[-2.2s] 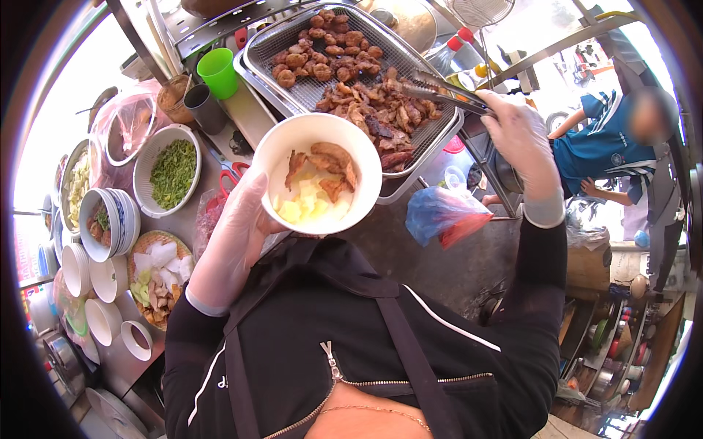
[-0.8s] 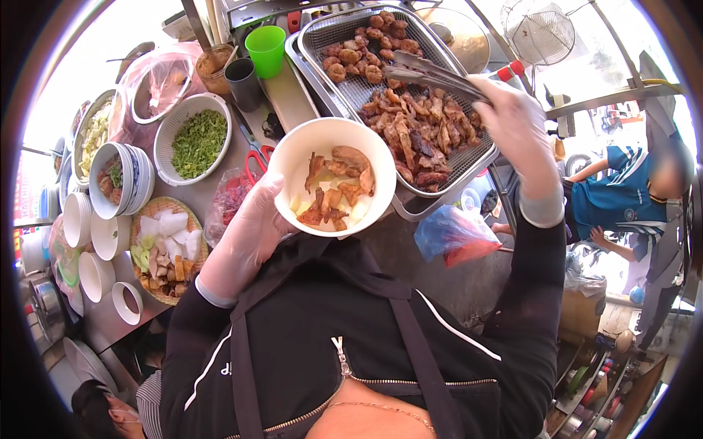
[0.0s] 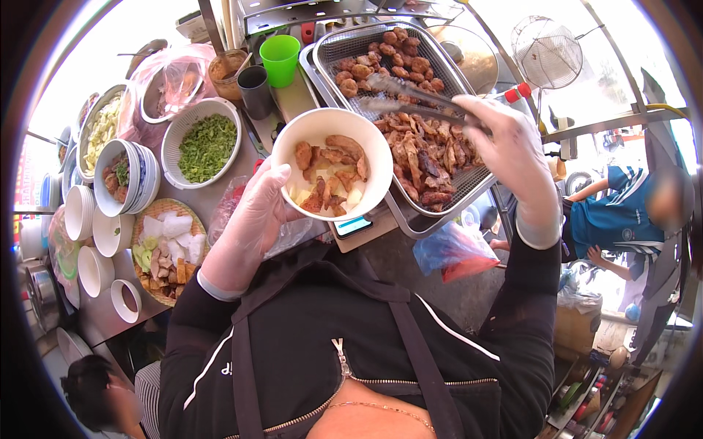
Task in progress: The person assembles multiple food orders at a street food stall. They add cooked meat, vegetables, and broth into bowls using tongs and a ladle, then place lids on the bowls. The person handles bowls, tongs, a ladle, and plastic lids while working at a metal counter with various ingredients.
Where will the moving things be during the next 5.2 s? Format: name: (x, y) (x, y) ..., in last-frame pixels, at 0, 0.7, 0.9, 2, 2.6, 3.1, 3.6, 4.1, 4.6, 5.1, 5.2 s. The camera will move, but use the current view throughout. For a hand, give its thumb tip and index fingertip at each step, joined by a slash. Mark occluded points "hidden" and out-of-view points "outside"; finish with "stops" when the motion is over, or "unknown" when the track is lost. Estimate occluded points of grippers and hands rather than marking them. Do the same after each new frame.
white paper bowl with food: (332, 165) (322, 158) (322, 160) (318, 162) (335, 170) (318, 171) (331, 178) (336, 182) (308, 179) (303, 192) (300, 196)
metal tongs: (426, 104) (396, 122) (420, 95) (417, 93) (444, 97) (392, 133) (394, 153) (386, 196) (479, 109) (460, 98) (455, 95)
left hand: (285, 166)/(299, 147) (278, 165)/(288, 141) (278, 167)/(288, 142) (278, 176)/(287, 150) (303, 183)/(301, 153) (285, 191)/(282, 151) (299, 195)/(293, 154) (302, 200)/(297, 158) (273, 201)/(266, 163) (263, 215)/(269, 187) (260, 216)/(270, 190)
right hand: (468, 128)/(456, 101) (458, 132)/(440, 105) (471, 123)/(457, 92) (462, 120)/(452, 96) (483, 111)/(470, 94) (457, 152)/(442, 127) (452, 176)/(438, 154) (460, 195)/(441, 179) (507, 135)/(506, 114) (487, 120)/(483, 103) (484, 117)/(480, 102)

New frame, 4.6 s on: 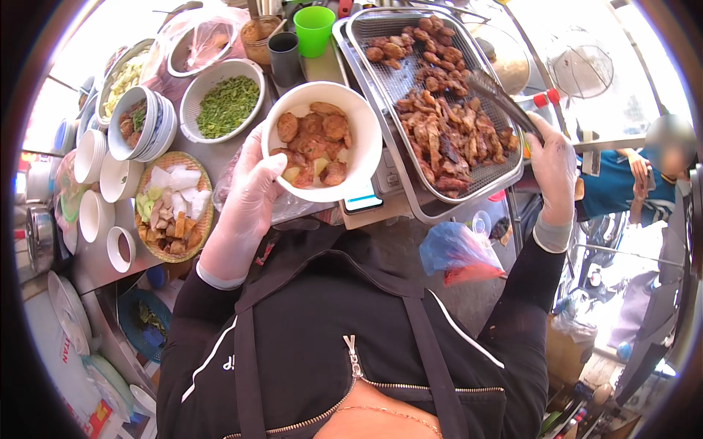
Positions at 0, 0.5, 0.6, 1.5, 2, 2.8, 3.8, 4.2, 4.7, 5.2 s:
white paper bowl with food: (322, 142) (315, 158) (312, 162) (333, 174) (255, 196) (166, 214) (202, 162) (199, 170) (196, 159) (349, 308)
metal tongs: (505, 104) (487, 92) (482, 88) (415, 127) (447, 110) stops
left hand: (282, 157)/(282, 122) (270, 172)/(281, 149) (267, 173)/(282, 153) (292, 182)/(298, 152) (212, 210)/(234, 171) (143, 246)/(151, 221) (179, 181)/(184, 161) (177, 191)/(179, 170) (169, 175)/(184, 157) (323, 331)/(365, 281)
right hand: (530, 134)/(531, 113) (512, 116)/(510, 100) (509, 113)/(507, 98) (475, 151)/(466, 122) (486, 120)/(484, 91) (243, 110)/(242, 103) (203, 131)/(198, 131) (256, 96)/(258, 98) (206, 116)/(206, 111) (341, 296)/(346, 288)

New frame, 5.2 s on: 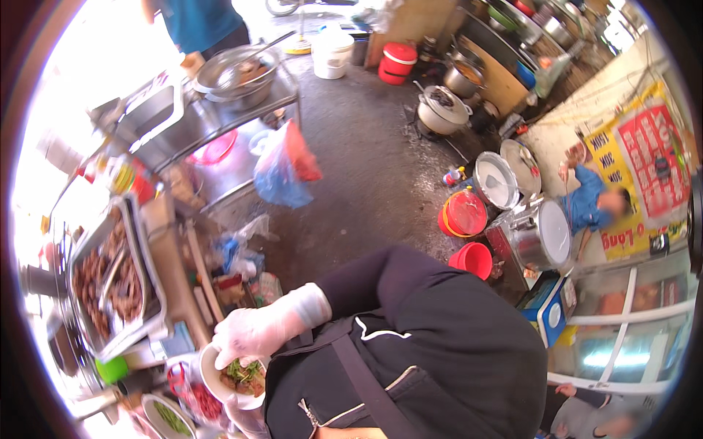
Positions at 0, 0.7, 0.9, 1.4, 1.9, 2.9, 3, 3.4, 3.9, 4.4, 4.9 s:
white paper bowl with food: (236, 373) (360, 99) (379, 63) (391, 15) (400, 7) (436, 26) (439, 31) (448, 42) (452, 48) (464, 53) (465, 50)
long metal ladle: hidden hidden hidden hidden hidden (468, 59) (471, 57) (467, 48) (477, 37) stops
left hand: (246, 404)/(220, 354) (351, 91)/(353, 97) (369, 54)/(370, 61) (392, 15)/(388, 16) (397, 3)/(399, 7) (434, 21)/(433, 25) (435, 25)/(435, 29) (444, 37)/(443, 40) (449, 43)/(445, 45) (462, 48)/(458, 51) (462, 45)/(460, 48)
right hand: (245, 366)/(235, 363) (423, 83)/(419, 82) (437, 82)/(433, 84) (441, 49)/(438, 53) (450, 40)/(445, 47) (462, 63)/(464, 66) (466, 62)/(469, 65) (465, 53)/(464, 54) (478, 44)/(476, 45) (482, 37)/(481, 42) (479, 44)/(484, 45)

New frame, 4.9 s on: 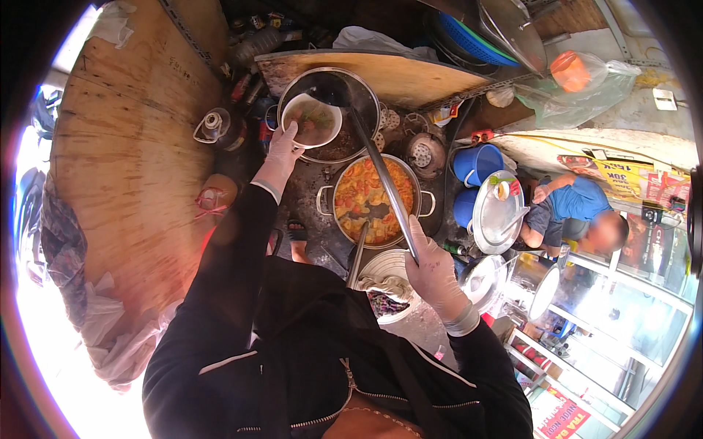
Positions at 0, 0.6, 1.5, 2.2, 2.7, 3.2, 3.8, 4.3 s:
white paper bowl with food: (311, 121) (283, 131) (298, 122) (256, 145) (264, 248) (391, 399) outside outside
long metal ladle: (379, 170) (352, 163) (365, 175) (336, 167) (324, 198) hidden hidden hidden
left hand: (294, 121)/(291, 118) (265, 133)/(264, 130) (281, 122)/(279, 122) (234, 153)/(247, 144) (236, 264)/(254, 241) (385, 400)/(388, 382) (458, 434)/(453, 429) outside
right hand: (411, 255)/(415, 216) (365, 199)/(367, 182) (395, 255)/(392, 223) (328, 193)/(334, 178) (333, 236)/(330, 232) (399, 408)/(402, 407) outside outside

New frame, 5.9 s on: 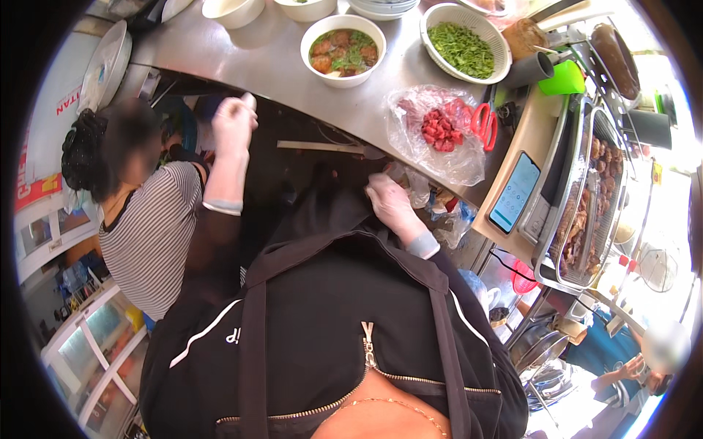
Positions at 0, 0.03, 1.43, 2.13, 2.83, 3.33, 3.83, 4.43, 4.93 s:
clear plastic lid: hidden hidden hidden hidden (338, 151) (339, 72) (346, 46) stops
left hand: (251, 93)/(250, 94) (264, 117)/(262, 118) (293, 202)/(297, 153) (279, 203)/(289, 172) (284, 199)/(284, 160) (308, 82)/(304, 67) (314, 40)/(315, 31) stops
right hand: (371, 194)/(371, 187) (366, 189)/(364, 178) (300, 258)/(293, 246) (356, 130)/(362, 130) (364, 168)/(364, 157) (385, 88)/(394, 58) (388, 56)/(391, 36) stops

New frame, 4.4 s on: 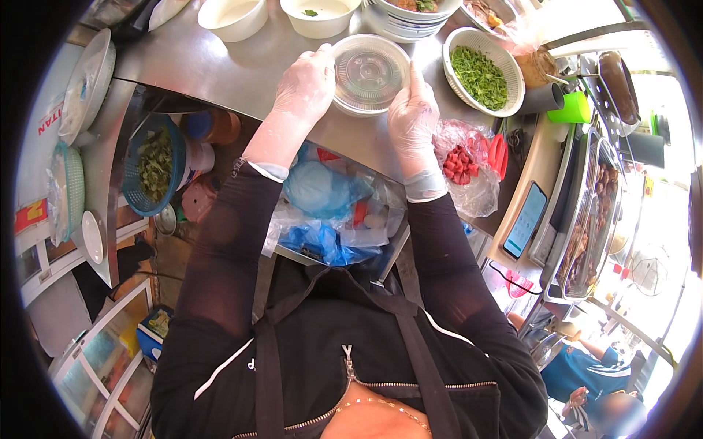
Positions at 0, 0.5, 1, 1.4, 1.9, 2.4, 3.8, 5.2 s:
white paper bowl with food: (366, 76) (366, 76) (362, 77) (362, 79) (364, 73) (365, 73) (378, 68) (378, 68)
clear plastic lid: (366, 72) (367, 74) (363, 74) (363, 75) (365, 70) (366, 70) (377, 64) (377, 64)
empty white paper bowl: (319, 13) (319, 13) (319, 13) (319, 13) (319, 13) (319, 13) (319, 13) (264, 84)
left hand: (330, 62)/(330, 48) (326, 61)/(330, 47) (361, 38)/(364, 39) (353, 39)/(359, 40) (336, 85)/(326, 84) (340, 85)/(334, 81) (294, 15)/(291, 21) (220, 64)/(253, 58)
right hand: (408, 87)/(414, 64) (404, 87)/(411, 63) (386, 43)/(386, 44) (386, 45)/(387, 45) (402, 62)/(410, 63) (389, 89)/(404, 84) (346, 97)/(360, 58) (497, 129)/(499, 126)

